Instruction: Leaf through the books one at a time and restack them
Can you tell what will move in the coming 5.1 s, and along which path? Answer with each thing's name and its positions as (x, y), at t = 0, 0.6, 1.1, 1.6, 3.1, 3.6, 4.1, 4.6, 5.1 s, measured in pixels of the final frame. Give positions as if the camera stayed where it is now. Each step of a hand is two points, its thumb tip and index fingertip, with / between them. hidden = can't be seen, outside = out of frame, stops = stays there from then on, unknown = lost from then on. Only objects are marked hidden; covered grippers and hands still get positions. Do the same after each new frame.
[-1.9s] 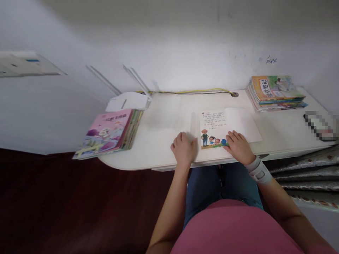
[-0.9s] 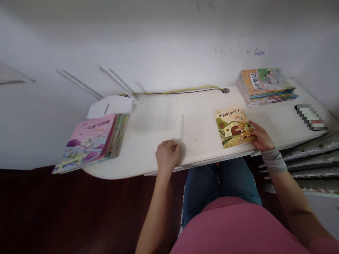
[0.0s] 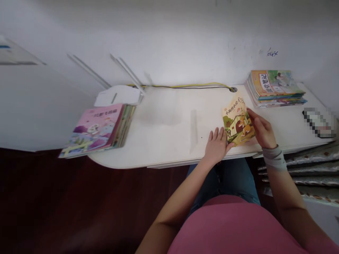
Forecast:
yellow picture book: (238, 123) (237, 127) (233, 126) (233, 128) stops
clear plastic book cover: (206, 128) (199, 127) (196, 129) (194, 131) (197, 133) stops
left hand: (233, 143)/(226, 131) (209, 133)/(203, 122) (209, 133)/(201, 122) (211, 134)/(201, 123) (208, 120)/(203, 112) (204, 119)/(204, 116) (204, 119)/(205, 115) (206, 119)/(203, 113) (207, 120)/(203, 113)
right hand: (256, 119)/(248, 111) (217, 127)/(211, 119) (213, 126)/(208, 117) (217, 114)/(218, 107) (217, 118)/(218, 113) (217, 117)/(219, 114) (216, 117)/(212, 115) (215, 118)/(211, 118) (217, 118)/(210, 118)

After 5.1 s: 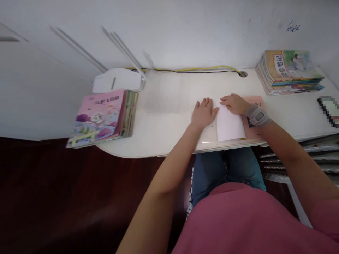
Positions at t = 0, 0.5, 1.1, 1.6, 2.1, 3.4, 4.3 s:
left hand: (217, 108)/(212, 100) (222, 112)/(212, 101) (224, 115)/(210, 97) (223, 114)/(210, 98) (222, 115)/(208, 96) (206, 103)/(201, 97) (196, 103)/(194, 98)
right hand: (226, 105)/(218, 106) (224, 107)/(217, 103) (220, 110)/(212, 100) (217, 109)/(211, 100) (215, 110)/(209, 105) (227, 120)/(231, 103) (221, 125)/(226, 110)

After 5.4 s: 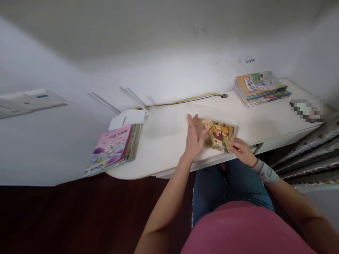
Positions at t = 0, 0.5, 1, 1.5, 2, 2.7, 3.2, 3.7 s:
clear plastic book cover: (212, 132) (221, 134) (221, 129) stops
left hand: (205, 131)/(191, 114) (222, 133)/(216, 123) (201, 118)/(201, 121) unknown
right hand: (229, 148)/(225, 145) (238, 131)/(241, 119) (237, 117)/(238, 119) (237, 114)/(237, 116) (237, 115)/(235, 113) (216, 126)/(215, 118) (231, 125)/(233, 116) (227, 123)/(230, 117)

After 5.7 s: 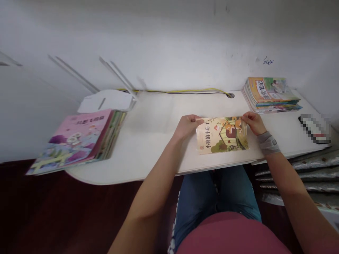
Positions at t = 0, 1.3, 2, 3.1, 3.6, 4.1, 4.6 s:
yellow picture book: (222, 134) (225, 139) (254, 101) (271, 90) stops
clear plastic book cover: (222, 134) (223, 138) (244, 101) hidden hidden hidden hidden
clear plastic book cover: hidden hidden hidden (186, 113) (160, 120) (187, 113) (210, 139)

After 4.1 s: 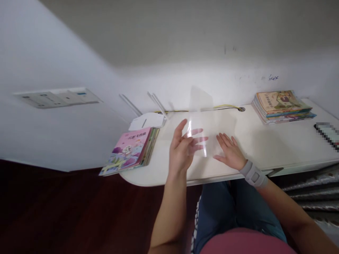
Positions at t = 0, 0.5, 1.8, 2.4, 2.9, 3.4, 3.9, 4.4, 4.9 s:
pink picture book: (127, 150) (127, 150) hidden (211, 147) (211, 148) (211, 142) (221, 144) stops
clear plastic book cover: (207, 126) (225, 148) (235, 147) (238, 146) (234, 145) (236, 146) (256, 141) stops
left hand: (193, 138)/(186, 123) (203, 162)/(205, 153) unknown
right hand: (214, 156)/(215, 139) (249, 158)/(245, 150) (253, 155)/(249, 146) (253, 155)/(249, 146) (233, 167)/(229, 157) (228, 169)/(224, 155) (249, 162)/(252, 158) (249, 161)/(250, 152) (250, 161)/(250, 150)

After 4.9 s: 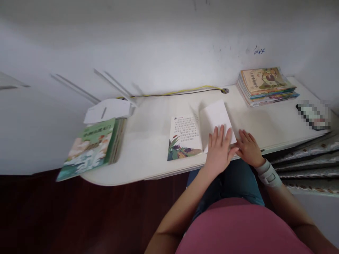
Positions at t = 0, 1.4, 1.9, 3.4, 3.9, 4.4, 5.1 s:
clear plastic book cover: (239, 126) (242, 125) (241, 127) (238, 133) (236, 133) (234, 131) (232, 131)
left hand: (236, 149)/(232, 132) (236, 145)/(230, 133) (232, 138)/(228, 128) (228, 125)/(227, 118) (223, 117)/(223, 108) (222, 108)/(221, 110) (223, 113)/(223, 106)
right hand: (233, 148)/(232, 137) (238, 141)/(240, 130) (231, 134)/(231, 123) (231, 119)/(229, 115) stops

